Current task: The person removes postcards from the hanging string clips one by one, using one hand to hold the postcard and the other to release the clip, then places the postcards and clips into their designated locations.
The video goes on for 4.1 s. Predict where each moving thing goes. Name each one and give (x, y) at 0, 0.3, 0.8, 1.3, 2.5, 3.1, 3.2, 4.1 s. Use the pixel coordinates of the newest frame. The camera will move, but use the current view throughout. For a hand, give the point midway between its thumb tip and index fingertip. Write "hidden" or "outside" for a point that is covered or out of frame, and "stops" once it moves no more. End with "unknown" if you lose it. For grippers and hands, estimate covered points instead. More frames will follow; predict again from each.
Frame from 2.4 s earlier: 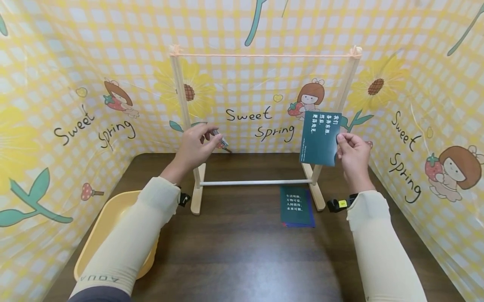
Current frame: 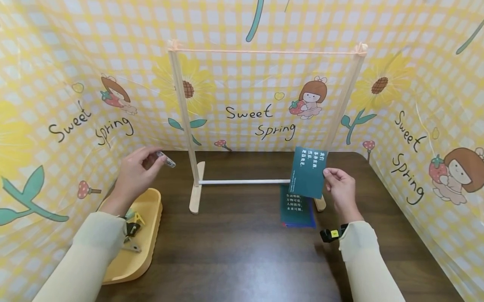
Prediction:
dark green postcard with white text: (309, 172) (306, 177) (305, 181) (303, 185) (298, 198) (297, 203) stops
gray clothespin: (166, 159) (157, 165) (143, 172) (136, 175) (141, 191) (148, 199) (148, 199) (149, 205)
left hand: (158, 155) (149, 161) (134, 166) (127, 170) (133, 187) (143, 195) (144, 195) (143, 202)
right hand: (315, 170) (312, 174) (311, 179) (308, 183) (303, 194) stops

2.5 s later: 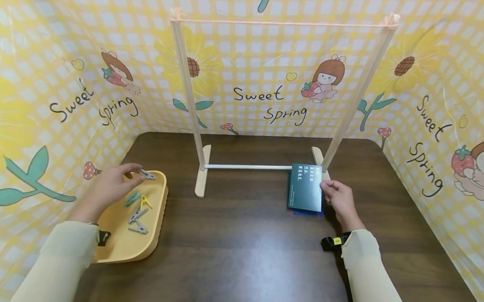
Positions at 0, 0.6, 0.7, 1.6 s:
gray clothespin: (147, 175) (153, 183) (154, 184) (155, 189)
left hand: (138, 172) (148, 179) (150, 180) (149, 186)

